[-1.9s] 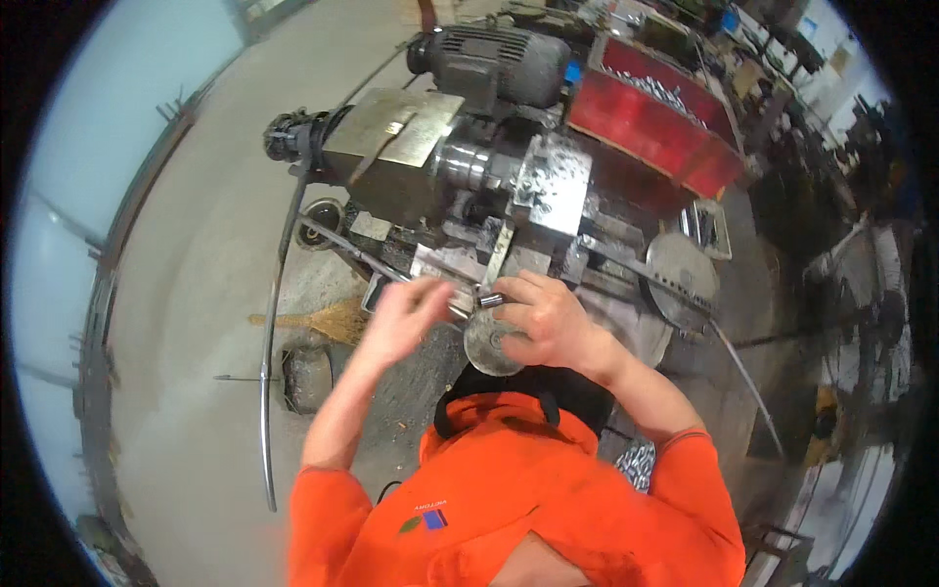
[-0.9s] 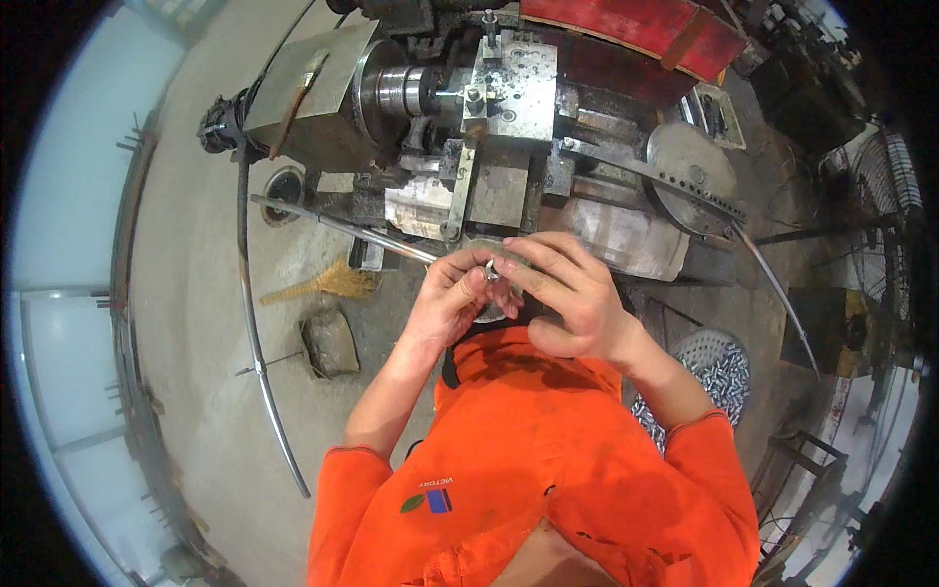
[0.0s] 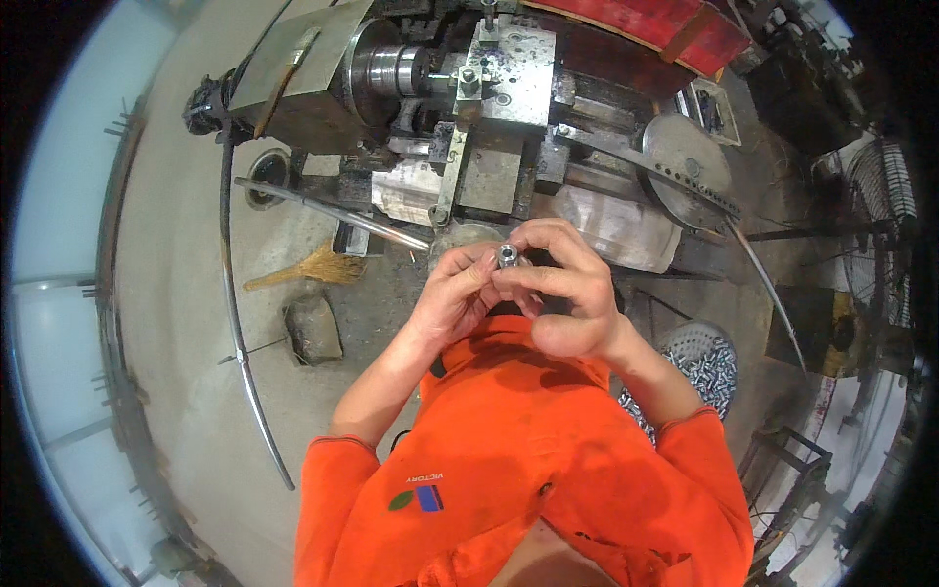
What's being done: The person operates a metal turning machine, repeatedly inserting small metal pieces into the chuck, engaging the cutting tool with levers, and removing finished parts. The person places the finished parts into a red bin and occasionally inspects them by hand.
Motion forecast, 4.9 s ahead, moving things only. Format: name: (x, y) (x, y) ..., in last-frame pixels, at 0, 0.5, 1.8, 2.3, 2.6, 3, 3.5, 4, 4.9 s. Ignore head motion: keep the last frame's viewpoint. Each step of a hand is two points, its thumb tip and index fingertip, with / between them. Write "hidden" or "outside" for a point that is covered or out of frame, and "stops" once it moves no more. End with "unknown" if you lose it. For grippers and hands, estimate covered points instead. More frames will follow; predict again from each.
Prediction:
long curved metal lever: (229, 286) (229, 286) (229, 286) (229, 286) (229, 286) (229, 286) (229, 286) (229, 286) (219, 266)
small shiny metal sleeve: (508, 257) (559, 194) hidden hidden hidden hidden hidden hidden hidden
small shiny metal sleeve: hidden hidden hidden (671, 351) (672, 333) (695, 338) (516, 204) (486, 192) (453, 84)
left hand: (484, 250)/(526, 265) (484, 252)/(500, 254) (374, 181)/(368, 180) (377, 180)/(370, 179) (374, 186)/(367, 184) (397, 188)/(392, 184) (538, 213)/(516, 217) (489, 204)/(481, 199) (232, 328)/(228, 325)
right hand: (538, 316)/(510, 273) (579, 262)/(556, 214) (658, 372)/(662, 364) (661, 369)/(666, 358) (662, 355)/(666, 343) (687, 344)/(686, 334) (555, 272)/(526, 229) (530, 236)/(495, 211) (460, 98)/(453, 89)

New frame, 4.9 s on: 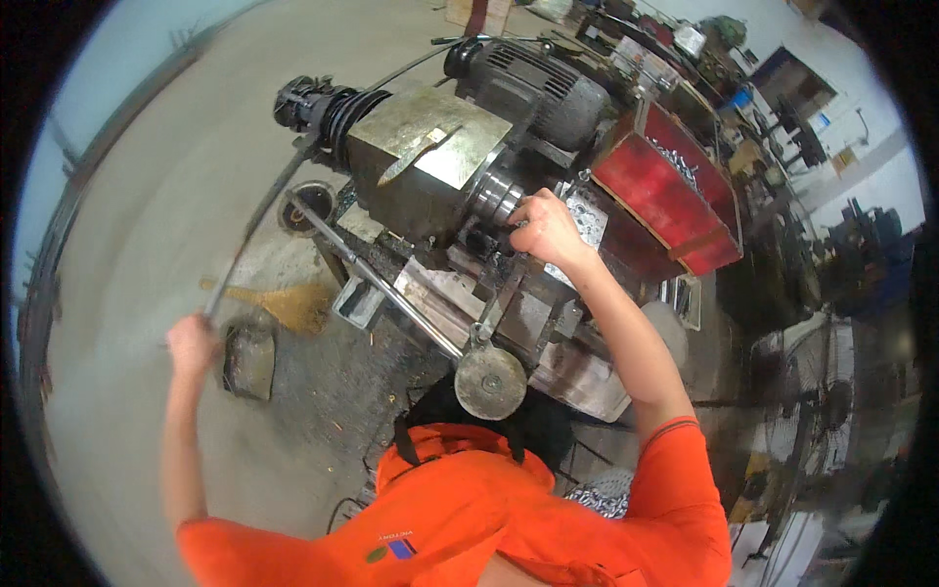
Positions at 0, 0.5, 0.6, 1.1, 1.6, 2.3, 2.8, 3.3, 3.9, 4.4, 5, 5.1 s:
long curved metal lever: (235, 264) (208, 226) (210, 265) stops
steel lever with large disc: (701, 445) (701, 445) (701, 445) (695, 441) (632, 465) (624, 458) (691, 442) (694, 445) (699, 453) (697, 449) stops
steel tool holder block: (580, 232) (580, 232) (580, 232) (580, 232) (566, 234) (553, 230) (567, 234) stops
left hand: (203, 327)/(200, 321) (209, 254)/(204, 238) (284, 281)/(278, 271) (324, 289)/(321, 271) (338, 224)/(331, 221) (327, 225)/(318, 220) (307, 242)/(308, 245) (346, 293)/(329, 289) (351, 296)/(349, 276) (433, 301)/(441, 289) (484, 246)/(513, 218) (482, 249)/(494, 232)
right hand: (520, 237)/(514, 226) (545, 254)/(539, 228) (581, 290)/(580, 261) (681, 434)/(695, 415) (609, 513)/(614, 503) (598, 504)/(599, 496) (680, 440)/(706, 435) (612, 458)/(627, 440) (670, 424)/(674, 405) (671, 407)/(674, 390) (666, 412)/(681, 397) (665, 412)/(682, 397)

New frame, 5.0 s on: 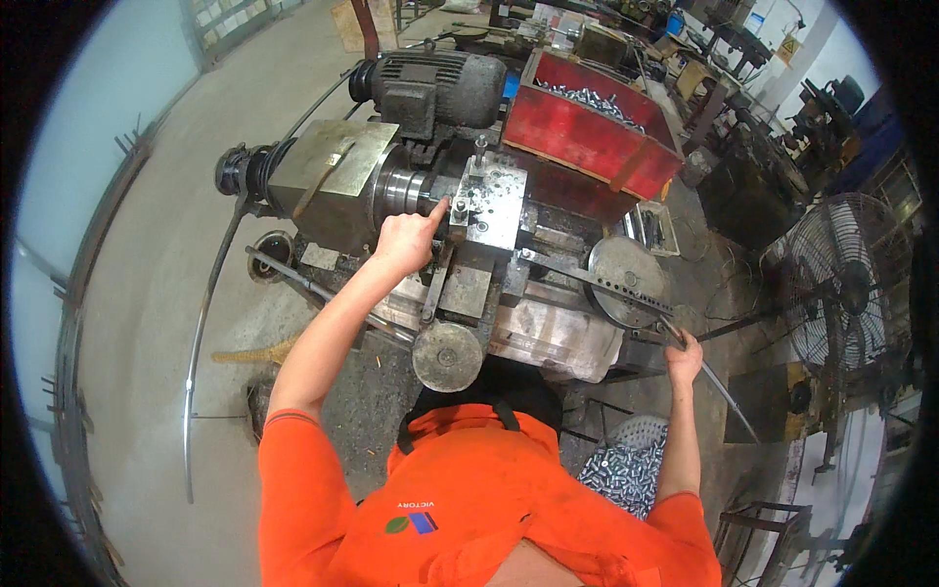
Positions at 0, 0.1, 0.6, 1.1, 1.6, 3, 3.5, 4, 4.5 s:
long steel socket wrench: hidden hidden hidden hidden (634, 257) (530, 243) (518, 251) (545, 242) (548, 253)
left hand: (421, 239)/(440, 205) (419, 242)/(426, 224) (378, 289)/(375, 284) (368, 309)/(362, 311) (373, 315)/(366, 318) (396, 291)/(390, 290) (387, 291)/(382, 292) (395, 288)/(389, 289) (395, 291)/(387, 292)
right hand: (671, 349)/(683, 330) (670, 349)/(683, 329) (680, 307)/(678, 299) (639, 257)/(632, 262) (658, 265)/(649, 273) (579, 311)/(585, 304) (562, 326)/(572, 322) (596, 303)/(599, 298) (638, 259)/(629, 243)

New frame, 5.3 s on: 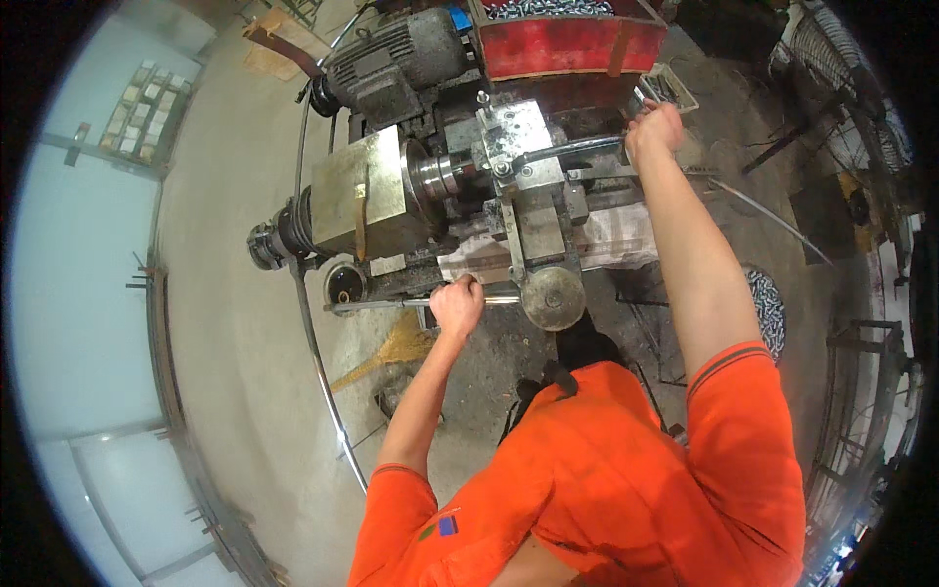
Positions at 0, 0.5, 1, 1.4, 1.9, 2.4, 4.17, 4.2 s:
long steel socket wrench: (575, 147) (544, 122) (522, 109) (505, 105) (720, 61) (688, 114) (676, 80) (676, 80)
left hand: (473, 281)/(471, 283) (470, 288)/(467, 290) (466, 299)/(462, 298) (468, 289)/(463, 293) (470, 239)/(458, 220) (493, 195)/(479, 188) (506, 187)/(486, 201) (506, 187)/(486, 202)
right hand: (656, 102)/(649, 102) (574, 44)/(569, 40) (504, 112)/(492, 97) (492, 83)/(476, 78) (733, 37)/(719, 25) (698, 100)/(689, 103) (540, 192)/(508, 165) (540, 191)/(510, 163)

